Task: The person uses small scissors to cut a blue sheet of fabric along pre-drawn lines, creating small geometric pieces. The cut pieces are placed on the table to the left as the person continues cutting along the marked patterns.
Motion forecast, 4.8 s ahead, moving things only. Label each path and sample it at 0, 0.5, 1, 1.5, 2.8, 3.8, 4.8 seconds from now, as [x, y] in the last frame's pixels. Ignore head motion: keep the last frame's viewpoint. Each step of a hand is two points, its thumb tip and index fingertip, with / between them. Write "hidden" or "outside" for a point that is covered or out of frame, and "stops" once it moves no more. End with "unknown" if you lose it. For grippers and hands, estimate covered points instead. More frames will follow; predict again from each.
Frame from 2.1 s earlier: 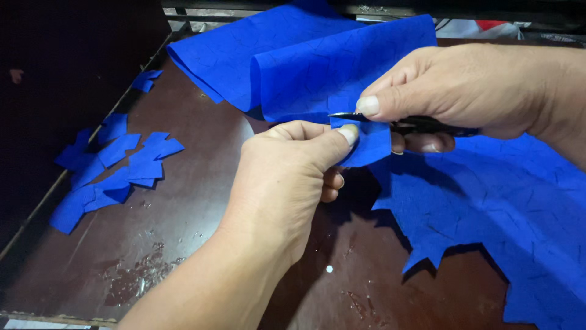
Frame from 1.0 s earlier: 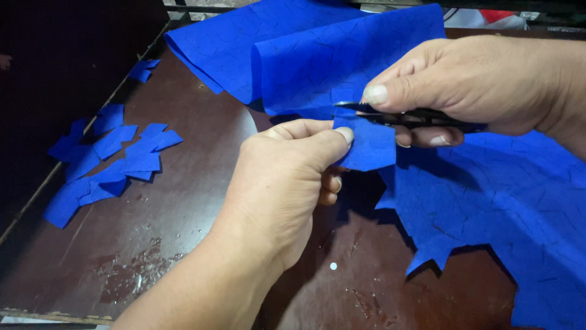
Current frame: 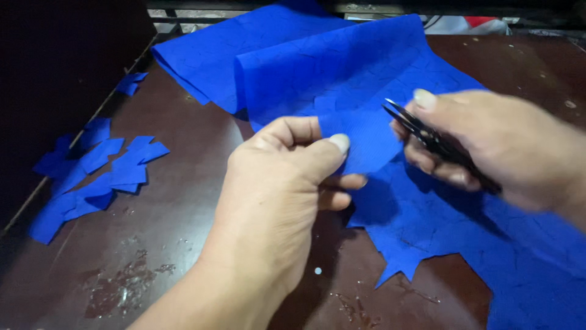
black thread snips: [438, 145] [548, 123] [568, 156] [555, 133] [567, 187] [533, 192] [531, 186]
small blue fabric piece: [364, 139] [479, 113] [487, 150] [481, 151] [475, 116] [472, 108] [492, 119]
left hand: [344, 136]/[333, 134] [475, 124]/[439, 119] [479, 135]/[474, 136] [476, 138]/[465, 136] [481, 124]/[465, 125] [479, 111]/[437, 116] [502, 123]/[460, 131]
right hand: [410, 95]/[400, 143] [494, 118]/[504, 99] [530, 132]/[510, 127] [501, 144]/[499, 128] [577, 137]/[526, 134] [526, 138]/[489, 151] [522, 137]/[513, 161]

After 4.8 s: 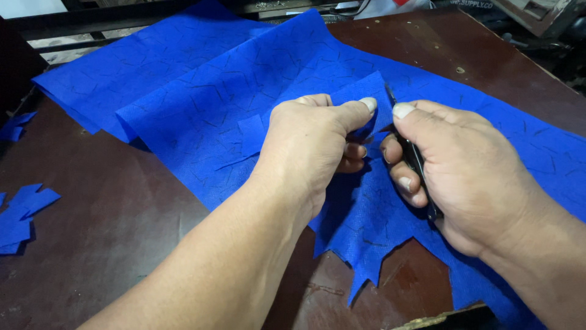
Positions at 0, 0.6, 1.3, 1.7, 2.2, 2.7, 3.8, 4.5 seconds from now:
black thread snips: [413, 156] [412, 157] [451, 118] [437, 131] [435, 173] stops
small blue fabric piece: [366, 99] [367, 102] [386, 104] [374, 94] [368, 98] [367, 102] [364, 99] [374, 106]
left hand: [376, 101]/[339, 116] [379, 103]/[339, 122] [361, 69]/[365, 112] [364, 107]/[342, 118] [360, 111]/[342, 122] [359, 108]/[342, 120] [349, 102]/[337, 119] [361, 111]/[349, 123]
right hand: [397, 111]/[393, 135] [396, 111]/[394, 137] [412, 99]/[421, 84] [407, 94]/[409, 105] [416, 128]/[375, 148] [415, 126]/[380, 154] [410, 127]/[386, 159] [406, 131]/[387, 160]

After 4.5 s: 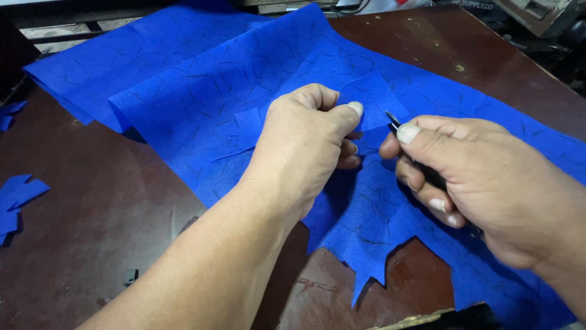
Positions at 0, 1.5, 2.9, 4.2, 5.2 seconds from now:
left hand: [360, 106]/[348, 118] [367, 110]/[357, 120] [356, 112]/[332, 114] [363, 104]/[347, 125] [356, 117]/[345, 116]
right hand: [405, 127]/[385, 157] [402, 127]/[384, 155] [412, 123]/[382, 156] [400, 120]/[369, 150] [402, 129]/[377, 166]

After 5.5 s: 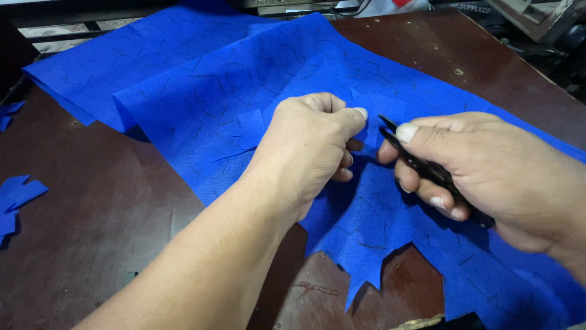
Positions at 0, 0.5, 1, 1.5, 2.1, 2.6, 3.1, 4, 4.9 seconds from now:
black thread snips: [432, 171] [424, 173] [424, 175] [427, 176] [422, 174] [426, 179] [425, 181] [422, 176] [424, 180]
left hand: [362, 114]/[353, 129] [362, 113]/[355, 127] [362, 114]/[353, 128] [363, 110]/[351, 127] [364, 109]/[350, 110] [369, 109]/[358, 113] [367, 110]/[360, 116] [370, 118]/[350, 113] [373, 107]/[354, 122]
right hand: [402, 129]/[381, 163] [395, 135]/[383, 165] [393, 138]/[381, 169] [397, 142]/[384, 165] [402, 131]/[394, 172] [397, 139]/[378, 172] [394, 142]/[380, 172] [393, 135]/[401, 181] [399, 138]/[380, 167]

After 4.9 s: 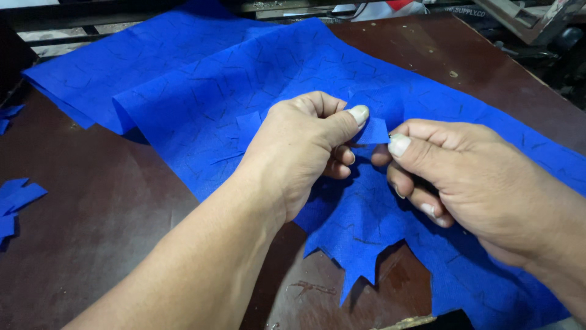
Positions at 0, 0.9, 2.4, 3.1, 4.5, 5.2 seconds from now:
black thread snips: [419, 179] [426, 168] [417, 169] [418, 169] [427, 171] [439, 168]
small blue fabric piece: [374, 116] [364, 109] [371, 116] [372, 116] [366, 116] [373, 129]
left hand: [368, 108]/[350, 123] [357, 114]/[342, 110] [373, 112]/[367, 121] [375, 118]/[369, 128] [358, 118]/[355, 123] [366, 117]/[364, 121]
right hand: [394, 138]/[376, 167] [412, 124]/[375, 140] [399, 124]/[380, 152] [398, 126]/[395, 170] [410, 123]/[376, 153] [414, 127]/[392, 164]

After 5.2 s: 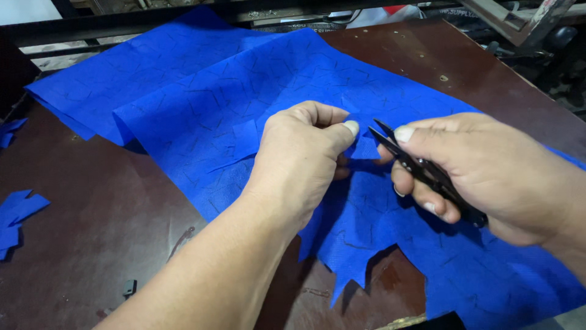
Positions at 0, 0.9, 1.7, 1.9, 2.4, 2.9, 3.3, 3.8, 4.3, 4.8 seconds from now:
black thread snips: [428, 172] [422, 182] [423, 181] [423, 181] [423, 179] [422, 180] stops
left hand: [356, 124]/[354, 129] [351, 111]/[346, 132] [351, 114]/[346, 135] [352, 112]/[348, 136] [354, 113]/[347, 135] [365, 121]/[356, 140] [360, 117]/[348, 137] [359, 120]/[351, 139] [363, 123]/[356, 141] [364, 123]/[356, 142]
right hand: [402, 134]/[382, 169] [395, 137]/[372, 173] [396, 134]/[373, 173] [397, 135]/[374, 173] [397, 134]/[375, 174] [396, 137]/[388, 174] [394, 138]/[390, 175] [393, 138]/[401, 181] stops

